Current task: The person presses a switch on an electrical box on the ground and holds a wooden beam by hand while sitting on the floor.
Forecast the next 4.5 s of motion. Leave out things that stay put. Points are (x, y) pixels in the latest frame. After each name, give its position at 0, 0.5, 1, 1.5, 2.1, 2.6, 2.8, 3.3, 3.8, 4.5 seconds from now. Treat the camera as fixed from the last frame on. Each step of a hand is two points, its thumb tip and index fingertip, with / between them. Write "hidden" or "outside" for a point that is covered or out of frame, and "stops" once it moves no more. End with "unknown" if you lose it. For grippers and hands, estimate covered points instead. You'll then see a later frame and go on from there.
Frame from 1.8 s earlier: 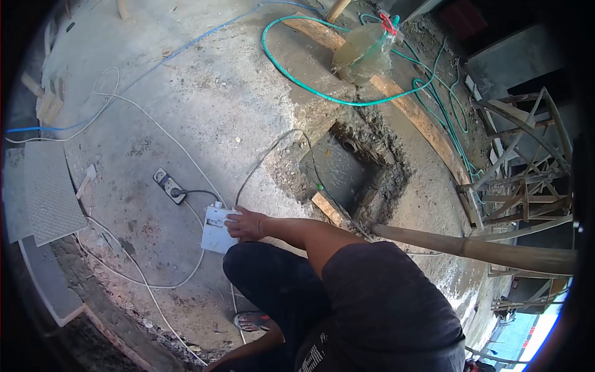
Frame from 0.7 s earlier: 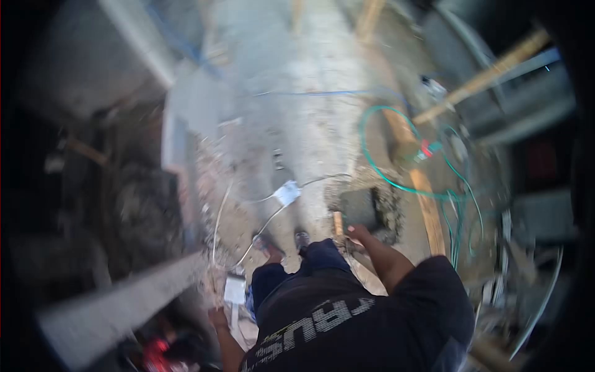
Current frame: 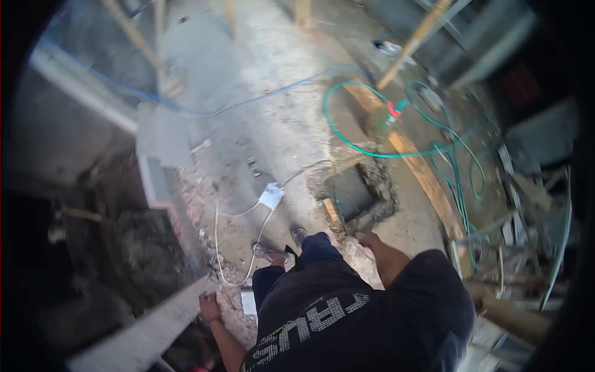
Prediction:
left hand: (215, 293)/(209, 291) (140, 353)/(134, 365) (103, 355)/outside (105, 369)/outside (118, 363)/outside outside outside outside (121, 366)/outside (106, 358)/(94, 358)
right hand: (358, 244)/(363, 240) (300, 199)/(303, 193) (217, 202)/(221, 197) (174, 213)/(178, 206) (123, 247)/(123, 245) (156, 306)/(157, 305) (159, 302)/(161, 302) (154, 304)/(159, 302) (150, 300)/(152, 301) (148, 287)/(152, 293)

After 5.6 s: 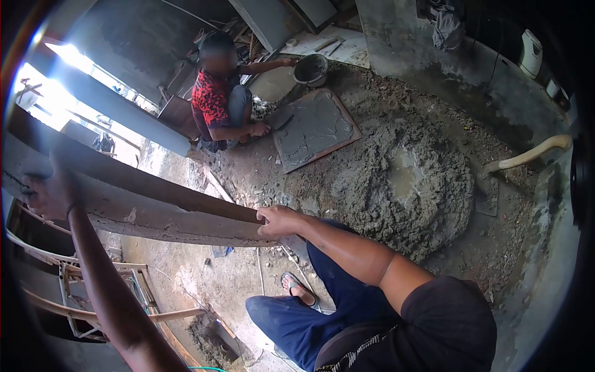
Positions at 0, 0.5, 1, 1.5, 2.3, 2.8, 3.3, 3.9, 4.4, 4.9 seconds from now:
right hand: (262, 234)/(263, 220) (252, 249)/(253, 237) (263, 239)/(262, 225) (267, 238)/(267, 225) (272, 235)/(272, 219) stops

